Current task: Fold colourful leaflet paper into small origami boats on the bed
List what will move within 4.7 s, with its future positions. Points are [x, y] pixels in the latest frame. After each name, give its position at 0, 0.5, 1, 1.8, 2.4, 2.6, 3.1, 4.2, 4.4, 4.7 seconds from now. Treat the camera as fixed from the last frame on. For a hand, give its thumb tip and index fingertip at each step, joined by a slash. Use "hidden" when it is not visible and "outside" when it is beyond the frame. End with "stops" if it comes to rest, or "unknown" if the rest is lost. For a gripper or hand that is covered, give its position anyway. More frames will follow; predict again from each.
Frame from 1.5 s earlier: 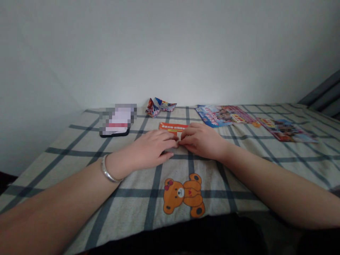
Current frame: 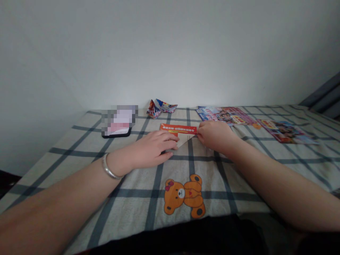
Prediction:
red and purple folded leaflet: [178, 134] [177, 134] [176, 134] [177, 134] [178, 137] [178, 139] [176, 146] [176, 141] stops
left hand: [171, 153]/[176, 152] [172, 151]/[175, 152] [171, 149]/[174, 143] [160, 140]/[167, 135] [161, 137]/[166, 137] [161, 137]/[168, 137] [162, 140]/[171, 139] [171, 154]/[172, 140] stops
right hand: [198, 133]/[201, 135] [192, 135]/[196, 135] [188, 140]/[186, 140] [190, 134]/[187, 132] [191, 136]/[181, 133] [188, 138]/[179, 134] [187, 140]/[180, 140] [184, 147]/[184, 146] stops

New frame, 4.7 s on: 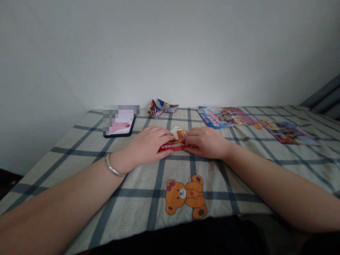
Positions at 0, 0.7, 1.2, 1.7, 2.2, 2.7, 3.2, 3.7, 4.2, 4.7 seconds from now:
left hand: [171, 152]/[173, 140] [171, 150]/[174, 140] [172, 152]/[173, 141] [169, 151]/[170, 145] [169, 151]/[171, 144] [174, 152]/[171, 144] [174, 145]/[173, 144] [173, 146]/[173, 143] [170, 145]/[171, 141] [173, 142]/[170, 142]
right hand: [185, 148]/[185, 147] [186, 148]/[186, 148] [186, 149]/[184, 148] [186, 148]/[180, 144] [183, 149]/[180, 143] [183, 147]/[182, 146] [181, 145]/[181, 145] [181, 145]/[183, 144] [181, 146]/[184, 143] [182, 141]/[181, 140]

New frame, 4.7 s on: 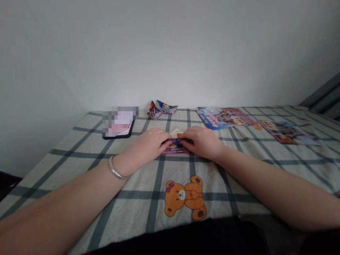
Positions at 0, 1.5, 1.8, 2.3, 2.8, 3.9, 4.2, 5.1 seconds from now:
red and purple folded leaflet: [175, 142] [178, 142] [177, 138] [176, 137] stops
left hand: [172, 143]/[170, 143] [174, 145]/[177, 144] [171, 145]/[174, 143] [173, 145]/[175, 141] [172, 145]/[174, 143] [175, 149]/[177, 140] [170, 143]/[168, 143] [166, 142]/[159, 144]
right hand: [181, 142]/[180, 141] [182, 137]/[177, 133] [184, 140]/[180, 141] [183, 141]/[178, 140] [191, 136]/[192, 138] [184, 142]/[180, 140] [187, 139]/[182, 138] [195, 130]/[199, 134]

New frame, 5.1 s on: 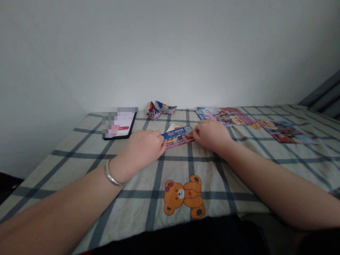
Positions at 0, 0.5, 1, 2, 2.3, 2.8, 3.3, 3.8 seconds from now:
red and purple folded leaflet: [177, 136] [173, 137] [169, 139] [170, 137] [174, 133] stops
left hand: [166, 142]/[159, 144] [165, 139]/[164, 125] [163, 136]/[163, 120] [161, 129]/[163, 121] [161, 128]/[163, 128] [163, 135]/[167, 137] [163, 135]/[168, 133] [172, 139]/[172, 138]
right hand: [194, 130]/[198, 134] [187, 136]/[190, 135] [187, 137]/[185, 135] [188, 131]/[186, 131] [190, 129]/[187, 130] [188, 135]/[184, 134] [185, 139]/[183, 138] [180, 139]/[180, 137]

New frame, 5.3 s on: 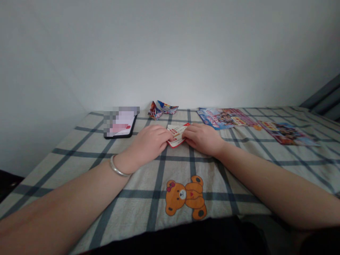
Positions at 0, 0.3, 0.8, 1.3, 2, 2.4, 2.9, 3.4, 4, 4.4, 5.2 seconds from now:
left hand: [168, 141]/[172, 141] [168, 143]/[172, 143] [173, 145]/[172, 144] [174, 146]/[173, 146] [176, 145]/[174, 143] [175, 145]/[170, 146] [173, 143]/[168, 146] [173, 143]/[175, 138] [173, 146]/[179, 147] [164, 148]/[172, 151] [158, 145]/[165, 151]
right hand: [185, 139]/[185, 139] [184, 142]/[182, 142] [179, 150]/[178, 144] [182, 145]/[182, 144] [181, 142]/[182, 143] [183, 139]/[184, 140] [181, 138]/[184, 138] stops

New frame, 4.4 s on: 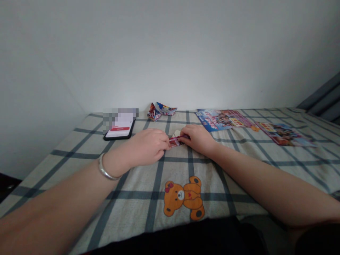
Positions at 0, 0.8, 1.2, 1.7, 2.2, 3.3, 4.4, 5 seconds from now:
red and purple folded leaflet: [176, 140] [174, 140] [175, 139] [176, 138] [179, 138] [182, 139] [177, 132] [176, 133]
left hand: [163, 149]/[171, 152] [157, 146]/[163, 153] [162, 149]/[170, 152] [167, 150]/[174, 148] [169, 149]/[173, 150] [167, 151]/[174, 148] [168, 146]/[169, 145] [166, 145]/[168, 144]
right hand: [179, 139]/[182, 139] [179, 139]/[182, 139] [179, 139]/[181, 139] [184, 143]/[178, 145] [189, 143]/[186, 147] [210, 133]/[207, 137] [185, 141]/[177, 137] [186, 141]/[180, 138]

